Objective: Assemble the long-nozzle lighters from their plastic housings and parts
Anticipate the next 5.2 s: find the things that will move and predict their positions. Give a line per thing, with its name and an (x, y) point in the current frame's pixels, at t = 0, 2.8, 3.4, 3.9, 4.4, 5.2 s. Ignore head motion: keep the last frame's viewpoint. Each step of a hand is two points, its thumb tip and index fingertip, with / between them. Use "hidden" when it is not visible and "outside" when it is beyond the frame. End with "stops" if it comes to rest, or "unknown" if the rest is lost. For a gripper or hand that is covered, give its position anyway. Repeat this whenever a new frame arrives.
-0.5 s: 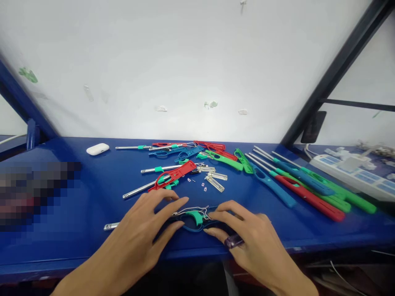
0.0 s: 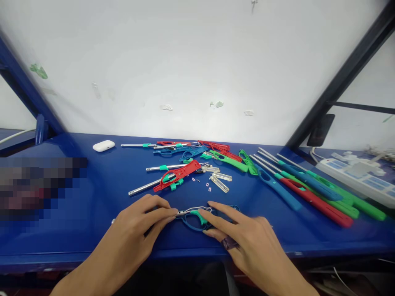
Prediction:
blue long-nozzle lighter body with green trigger: (195, 218) (187, 218) stops
small screwdriver with purple-red handle: (229, 243) hidden (254, 184) stops
clear plastic gas tank: (219, 184) (223, 165) (216, 181) (216, 181) (215, 184) (196, 190)
tiny pale plastic valve lever: (210, 189) (210, 189) (208, 188) (191, 184) (189, 180) (192, 187)
left hand: (170, 214)/(179, 217) (166, 164)/(170, 164) (172, 170)/(169, 194) (188, 188)/(192, 190) (181, 184)/(189, 186) (187, 184)/(191, 193)
right hand: (229, 232)/(198, 213) (224, 174)/(223, 178) (208, 184)/(210, 190) (187, 183)/(195, 196) (194, 188)/(191, 183) (194, 190)/(174, 185)

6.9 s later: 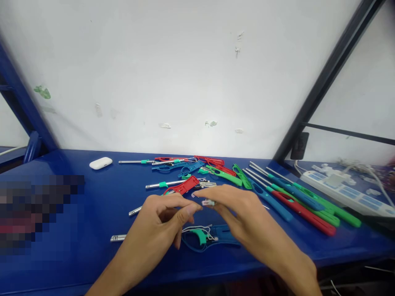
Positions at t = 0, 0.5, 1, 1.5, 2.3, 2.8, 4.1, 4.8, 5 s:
blue long-nozzle lighter body with green trigger: (195, 236) (201, 237) (202, 237) (204, 236) (206, 241) stops
clear plastic gas tank: (209, 203) (222, 216) (221, 214) (221, 213) (227, 219) (226, 220) stops
tiny pale plastic valve lever: (205, 203) (218, 219) (217, 216) (218, 215) hidden hidden hidden hidden hidden
left hand: (198, 203)/(199, 223) (197, 225)/(206, 232) (197, 223)/(205, 233) (200, 220)/(205, 231) (205, 223)/(208, 230) (206, 223)/(210, 231) (206, 224)/(212, 232) (203, 225)/(211, 235) (203, 225)/(211, 234)
right hand: (210, 201)/(191, 199) (214, 223)/(207, 228) (220, 218)/(211, 225) (220, 215)/(213, 223) (221, 224)/(220, 225) (218, 227)/(217, 227) (221, 229)/(216, 217) stops

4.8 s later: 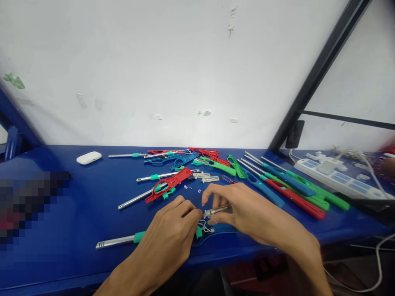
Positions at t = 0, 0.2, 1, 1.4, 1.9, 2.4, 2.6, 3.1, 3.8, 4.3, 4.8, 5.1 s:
blue long-nozzle lighter body with green trigger: (199, 233) (199, 233) (196, 230) (196, 231) (196, 229) (197, 230) (197, 230) (198, 230) (201, 230) (199, 231) (189, 228) (189, 228)
blue plastic housing cover: (267, 189) (267, 189) (267, 189) (267, 189) (267, 189) (267, 189) (267, 189) (267, 189) (267, 189) (267, 189) (267, 189) (273, 195)
clear plastic gas tank: (217, 211) (217, 211) (222, 217) (222, 219) (216, 222) (216, 222) (215, 222) (215, 223) (221, 221) stops
left hand: (193, 216)/(202, 224) (194, 215)/(202, 224) (186, 225)/(197, 227) (184, 228)/(196, 230) (168, 240)/(209, 225) (170, 237)/(213, 224) (171, 237)/(212, 224) (172, 235)/(212, 225) (174, 242)/(207, 228) (175, 234)/(207, 215) (171, 198)/(183, 189) (166, 197)/(172, 191)
right hand: (210, 220)/(204, 208) (210, 220)/(205, 209) (214, 215)/(212, 221) (214, 215)/(210, 224) (215, 224)/(204, 221) (216, 223)/(204, 217) (217, 222)/(203, 219) (216, 224)/(203, 219) (229, 175)/(224, 173) (207, 163)/(202, 162) (244, 162)/(245, 156) (261, 184)/(263, 178)

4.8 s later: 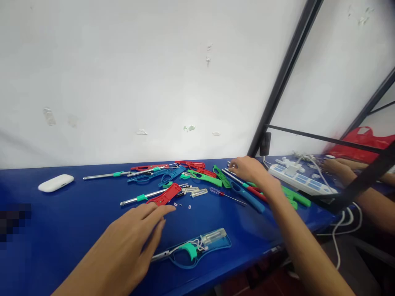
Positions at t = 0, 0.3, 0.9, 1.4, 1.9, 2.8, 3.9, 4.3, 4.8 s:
blue long-nozzle lighter body with green trigger: (184, 251) (184, 251) (184, 251) (183, 252) (183, 252) (184, 252) (187, 223) (177, 232) (180, 227)
blue plastic housing cover: (250, 199) (256, 203) (206, 220) (194, 247) (193, 247) (196, 250) (203, 226) (193, 233) (197, 228)
left hand: (163, 221)/(174, 209) (157, 220)/(163, 212) (163, 227)/(175, 205) (168, 250)/(176, 256) (165, 254)/(171, 259) (161, 249)/(170, 257) (156, 228)/(158, 203) (156, 225)/(162, 233) (160, 224)/(169, 227)
right hand: (229, 173)/(229, 167) (244, 192)/(246, 186) (220, 224)/(215, 215) (202, 251)/(197, 242) (201, 253)/(194, 244) (200, 251)/(191, 245) (207, 235)/(204, 225) (197, 243)/(199, 240) (200, 234)/(199, 236)

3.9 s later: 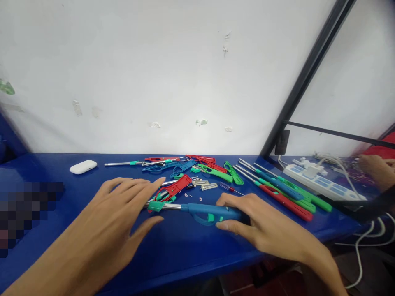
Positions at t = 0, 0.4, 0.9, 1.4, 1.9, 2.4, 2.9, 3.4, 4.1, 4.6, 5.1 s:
blue long-nozzle lighter body with green trigger: (197, 211) (189, 218) (192, 214) (190, 215) (188, 209) (187, 210) (190, 216) (206, 174) (204, 180) (190, 227) (198, 239)
blue plastic housing cover: (216, 213) (211, 218) (216, 213) (213, 215) (209, 209) (206, 210) (214, 221) (227, 185) (229, 191) (211, 230) (220, 248)
left hand: (170, 212)/(171, 190) (170, 209)/(175, 218) (173, 209)/(181, 213) (163, 209)/(180, 218) (170, 210)/(189, 198) (174, 215)/(182, 204) (175, 213)/(186, 211) (154, 189)/(170, 183) (166, 200)/(181, 185) (180, 230)/(184, 230) (189, 248)/(202, 224)
right hand: (217, 225)/(214, 216) (207, 231)/(209, 229) (211, 222)/(209, 224) (207, 224)/(207, 231) (203, 216)/(198, 205) (207, 220)/(199, 212) (210, 257)/(188, 200) (221, 197)/(217, 163) (222, 206)/(219, 182) (230, 179)/(226, 178) (231, 188)/(232, 191)

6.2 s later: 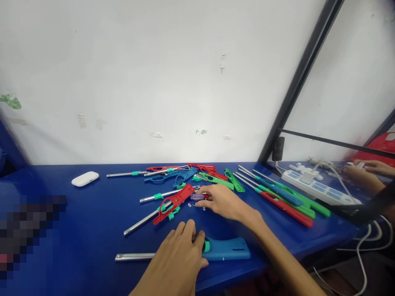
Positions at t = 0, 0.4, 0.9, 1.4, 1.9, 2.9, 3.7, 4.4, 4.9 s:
blue long-nozzle lighter body with green trigger: (206, 247) (206, 248) (201, 236) (199, 231) stops
blue plastic housing cover: (226, 248) (227, 250) (218, 236) (216, 230) stops
small screwdriver with purple-red handle: (201, 197) (199, 197) (231, 195) (231, 198) (238, 201) (233, 207) (231, 211) (233, 211) (240, 185)
left hand: (193, 259)/(203, 239) (194, 263)/(203, 235) (191, 242)/(200, 227) (194, 240)/(199, 224) stops
right hand: (196, 204)/(198, 200) (197, 202)/(207, 207) (225, 196)/(234, 208) (224, 198)/(239, 209) (223, 207)/(232, 216) (221, 216)/(228, 214) (221, 219)/(226, 220) (221, 217)/(229, 221) (235, 185)/(234, 190)

